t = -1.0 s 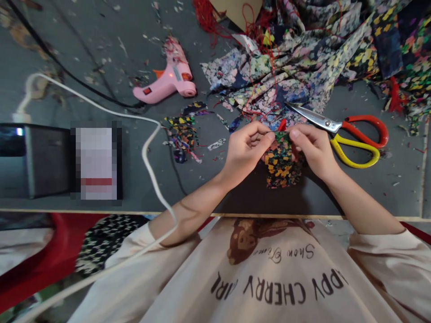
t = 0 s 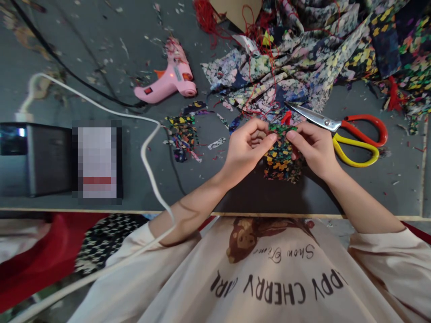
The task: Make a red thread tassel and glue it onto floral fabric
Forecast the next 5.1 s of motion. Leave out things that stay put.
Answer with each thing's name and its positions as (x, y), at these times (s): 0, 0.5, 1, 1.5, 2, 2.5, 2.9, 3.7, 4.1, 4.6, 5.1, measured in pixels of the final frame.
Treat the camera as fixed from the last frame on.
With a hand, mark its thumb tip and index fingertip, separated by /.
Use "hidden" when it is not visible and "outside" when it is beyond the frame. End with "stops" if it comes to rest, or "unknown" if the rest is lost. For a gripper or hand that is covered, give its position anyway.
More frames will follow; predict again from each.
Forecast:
dark floral fabric piece with red tassel: (281, 149) (282, 143) (276, 132) (279, 130) (277, 131) (280, 140) (284, 149) (287, 154) (286, 155) (283, 147) (300, 119)
left hand: (283, 136)/(268, 140) (285, 136)/(270, 136) (275, 128)/(266, 133) (286, 138)/(272, 136) (276, 131)/(265, 131) (284, 136)/(275, 136) (286, 156)/(283, 149) (293, 158)/(283, 155) (291, 157)/(281, 156) (280, 141)/(273, 143) (280, 136)/(274, 128)
right hand: (286, 132)/(294, 147) (285, 132)/(295, 144) (280, 138)/(289, 130) (273, 150)/(281, 144) (278, 143)/(281, 142) (280, 137)/(292, 134) (289, 143)/(290, 135) (289, 136)/(290, 146) (289, 137)/(291, 146) (286, 131)/(296, 140) (310, 112)/(304, 121)

